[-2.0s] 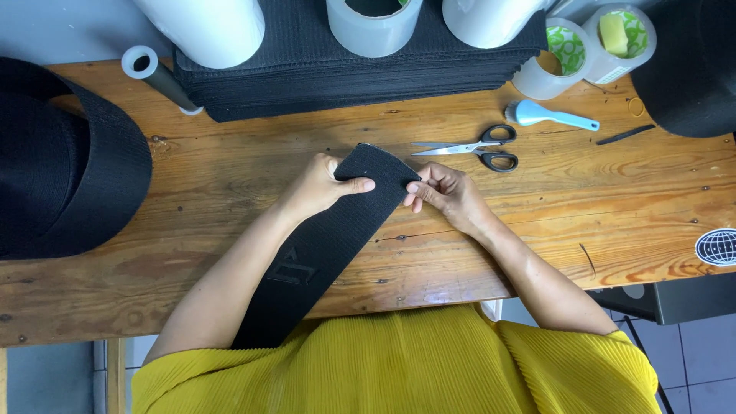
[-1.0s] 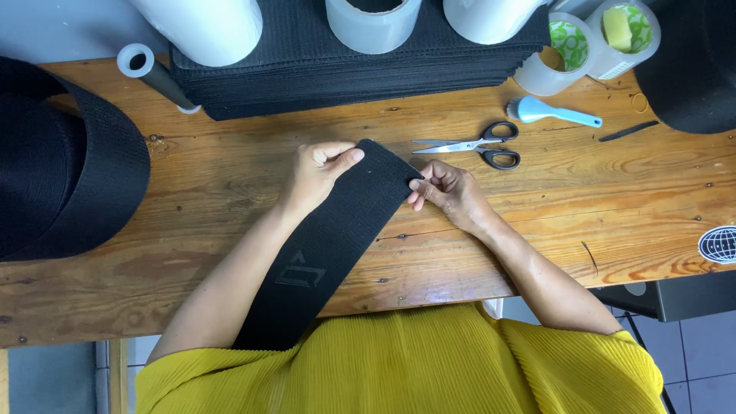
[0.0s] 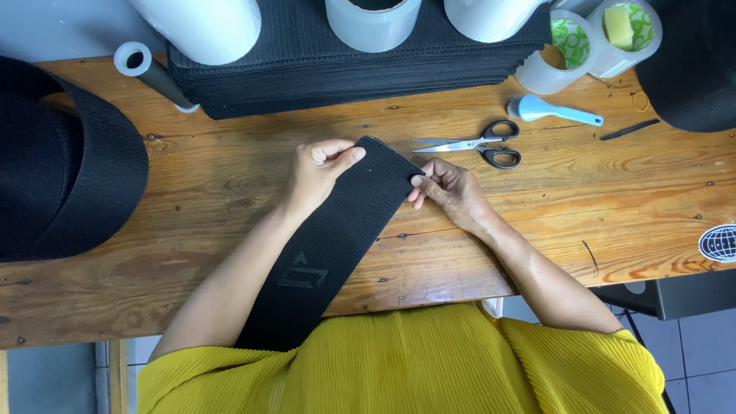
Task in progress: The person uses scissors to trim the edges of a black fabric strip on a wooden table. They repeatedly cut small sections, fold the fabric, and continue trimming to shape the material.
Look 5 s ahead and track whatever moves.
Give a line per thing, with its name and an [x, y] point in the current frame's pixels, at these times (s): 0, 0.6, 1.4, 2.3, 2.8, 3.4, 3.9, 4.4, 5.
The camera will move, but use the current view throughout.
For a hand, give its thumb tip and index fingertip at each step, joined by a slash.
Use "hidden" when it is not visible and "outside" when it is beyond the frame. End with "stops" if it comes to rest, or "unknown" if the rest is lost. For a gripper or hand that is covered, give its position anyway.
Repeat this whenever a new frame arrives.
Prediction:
left hand: [361, 150]/[363, 146] [361, 148]/[364, 147] [361, 149]/[363, 147] [360, 146]/[361, 146] [369, 159]/[364, 170] [373, 164]/[347, 181] [372, 168]/[335, 183] [380, 183]/[339, 191] [380, 183]/[343, 194]
right hand: [412, 181]/[411, 186] [413, 181]/[410, 187] [411, 184]/[410, 185] [411, 182]/[411, 186] [412, 180]/[411, 183] [412, 177]/[412, 178] [406, 182]/[406, 164] [377, 160]/[376, 160] [374, 163]/[375, 163]

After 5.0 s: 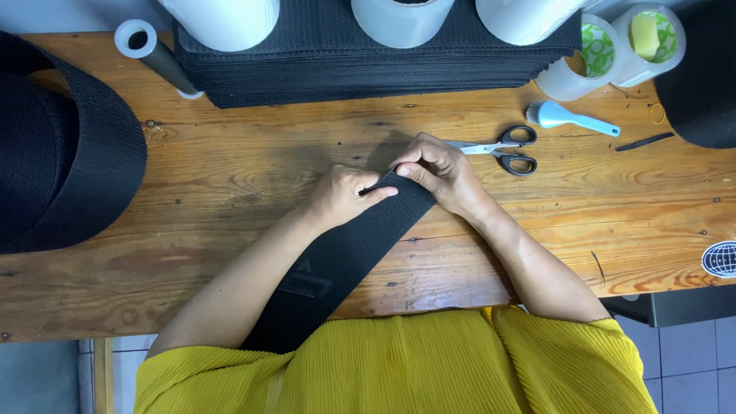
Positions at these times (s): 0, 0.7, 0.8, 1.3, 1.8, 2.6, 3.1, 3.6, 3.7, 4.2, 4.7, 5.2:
black fabric strip with logo: [329, 258] [329, 251] [329, 249] [327, 248] [320, 247] [313, 249] [317, 246] [319, 245] [318, 244] [314, 244] [299, 229] [301, 229]
black-handled scissors: [492, 148] [492, 148] [492, 148] [500, 150] [446, 201] [440, 199] [488, 186] [470, 199] [450, 208] [432, 202] [422, 148] [410, 161]
left hand: [396, 187]/[357, 197] [389, 179]/[349, 185] [388, 176]/[351, 188] [379, 169]/[335, 187] [377, 167]/[327, 186] [376, 170]/[323, 189] [371, 165]/[325, 182] [372, 164]/[326, 185] [370, 165]/[326, 185] [371, 167]/[325, 187] [343, 137]/[303, 171] [341, 137]/[310, 168]
right hand: [394, 167]/[394, 167] [471, 140]/[475, 126] [514, 146]/[516, 135] [513, 169]/[527, 157] [437, 229]/[436, 215] [436, 226]/[426, 218] [515, 209]/[450, 201] [496, 210]/[438, 219] [463, 229]/[431, 226] [425, 232]/[422, 226] [426, 177]/[421, 175] [411, 192]/[407, 185]

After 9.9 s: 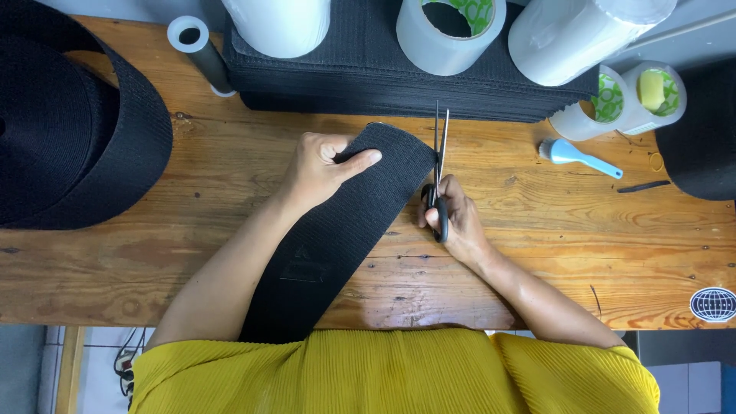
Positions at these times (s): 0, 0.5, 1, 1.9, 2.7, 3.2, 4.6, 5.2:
black fabric strip with logo: [324, 233] [324, 233] [325, 234] [329, 236] [327, 235] [327, 236] [333, 239] [335, 254]
black-handled scissors: [438, 177] [440, 176] [445, 182] [448, 183] [444, 183] [443, 181] [520, 158] [529, 156]
left hand: [382, 150]/[337, 175] [376, 149]/[336, 176] [377, 151]/[336, 174] [384, 157]/[342, 177] [383, 157]/[340, 178] [382, 156]/[339, 178] [386, 168]/[343, 176] [423, 191]/[381, 193]
right hand: [425, 211]/[428, 202] [424, 214]/[432, 206] [437, 215]/[451, 212] [445, 209]/[447, 216] [442, 210]/[436, 210] [435, 210]/[441, 206] [540, 179]/[545, 166] [452, 188]/[442, 164]

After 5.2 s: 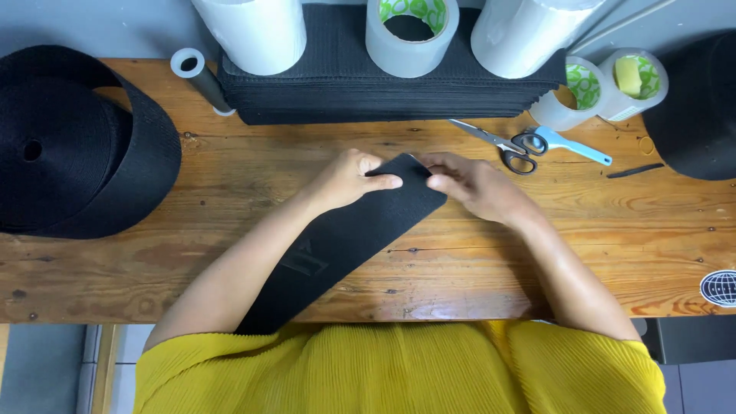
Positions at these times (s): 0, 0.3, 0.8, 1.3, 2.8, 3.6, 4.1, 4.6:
black fabric strip with logo: [322, 245] [328, 243] [347, 241] [357, 220] [310, 183] [327, 182] [332, 184] [365, 186]
left hand: [402, 183]/[362, 187] [420, 184]/[384, 182] [419, 179]/[392, 185] [394, 174]/[347, 183] [222, 149]/[236, 142] [249, 162]/[261, 147] [256, 176]/[259, 159] [325, 219]/[347, 214]
right hand: [424, 176]/[418, 158] [420, 181]/[425, 192] [452, 172]/[457, 189] [530, 145]/[491, 125] [413, 215]/[410, 181] [424, 219]/[430, 199] [361, 184]/[361, 169] [384, 178]/[389, 183]

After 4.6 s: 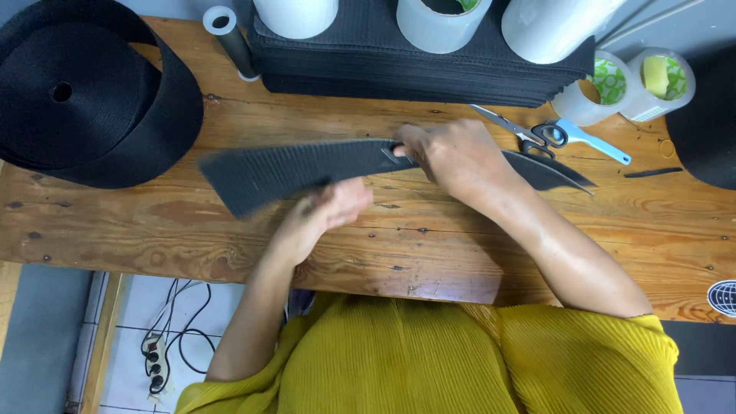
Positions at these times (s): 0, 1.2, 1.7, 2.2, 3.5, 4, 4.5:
black fabric strip with logo: [385, 155] [394, 162] [394, 157] [404, 156] [348, 156] [344, 155] [344, 151]
left hand: [341, 187]/[362, 186] [277, 161]/[270, 154] [279, 152]/[273, 143] [274, 149]/[271, 141] [203, 155]/[194, 157] [203, 156]/[194, 157] [203, 156]/[194, 151]
right hand: [405, 148]/[409, 154] [418, 162]/[418, 160] [416, 155]/[420, 152] [433, 155]/[440, 151] [502, 162]/[500, 158] [499, 160]/[492, 164] [497, 160]/[504, 172]

